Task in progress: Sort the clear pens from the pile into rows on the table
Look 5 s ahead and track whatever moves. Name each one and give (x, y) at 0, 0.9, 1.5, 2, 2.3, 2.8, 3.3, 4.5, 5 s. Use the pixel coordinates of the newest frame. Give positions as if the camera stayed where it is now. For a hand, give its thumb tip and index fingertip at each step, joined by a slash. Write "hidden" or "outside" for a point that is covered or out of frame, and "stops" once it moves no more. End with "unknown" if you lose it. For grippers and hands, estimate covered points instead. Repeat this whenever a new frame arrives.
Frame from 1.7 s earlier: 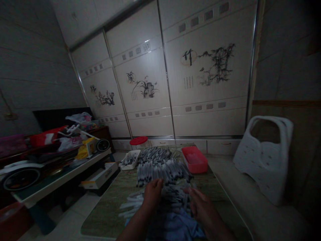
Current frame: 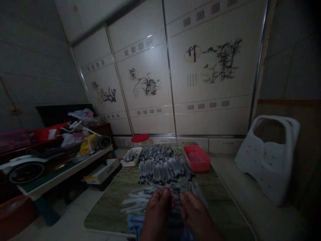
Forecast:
clear pen: (173, 195) (170, 193) (170, 195) (173, 196) (171, 196) (171, 196) (172, 195) (139, 190) hidden
left hand: (169, 189)/(169, 196) (167, 188)/(166, 198) (166, 187)/(164, 199) (166, 187)/(165, 199) (167, 188)/(165, 201) (166, 187)/(165, 200) (168, 187)/(167, 199) (147, 185)/(146, 192) (153, 182)/(154, 183)

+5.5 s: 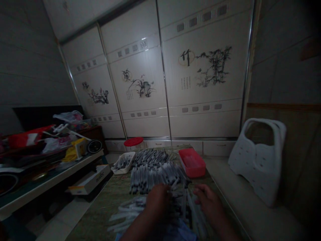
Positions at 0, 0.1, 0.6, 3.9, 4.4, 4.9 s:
bunch of clear pens with black tips: (147, 177) (147, 177) (147, 177) (139, 179) (139, 176) (137, 176)
left hand: (169, 196)/(171, 193) (171, 194)/(173, 194) (174, 186)/(171, 190) (138, 193)/(138, 191) (149, 183)/(147, 177) (147, 179)/(145, 174)

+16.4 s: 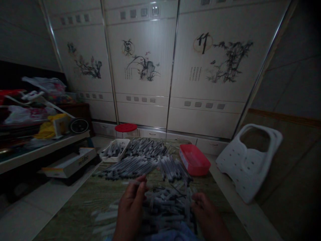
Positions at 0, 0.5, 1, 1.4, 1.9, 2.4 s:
left hand: (144, 184)/(145, 179) (160, 208)/(170, 193) (157, 203)/(165, 189) (130, 182)/(133, 178) (122, 180)/(126, 180) (122, 180)/(125, 180)
right hand: (192, 202)/(190, 200) (194, 197)/(192, 195) (180, 208)/(176, 201) (163, 217)/(152, 208) (154, 199)/(145, 191) (180, 186)/(174, 181)

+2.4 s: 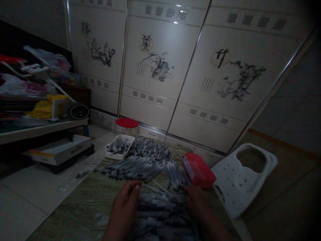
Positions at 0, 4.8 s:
left hand: (140, 185)/(141, 184) (171, 195)/(171, 194)

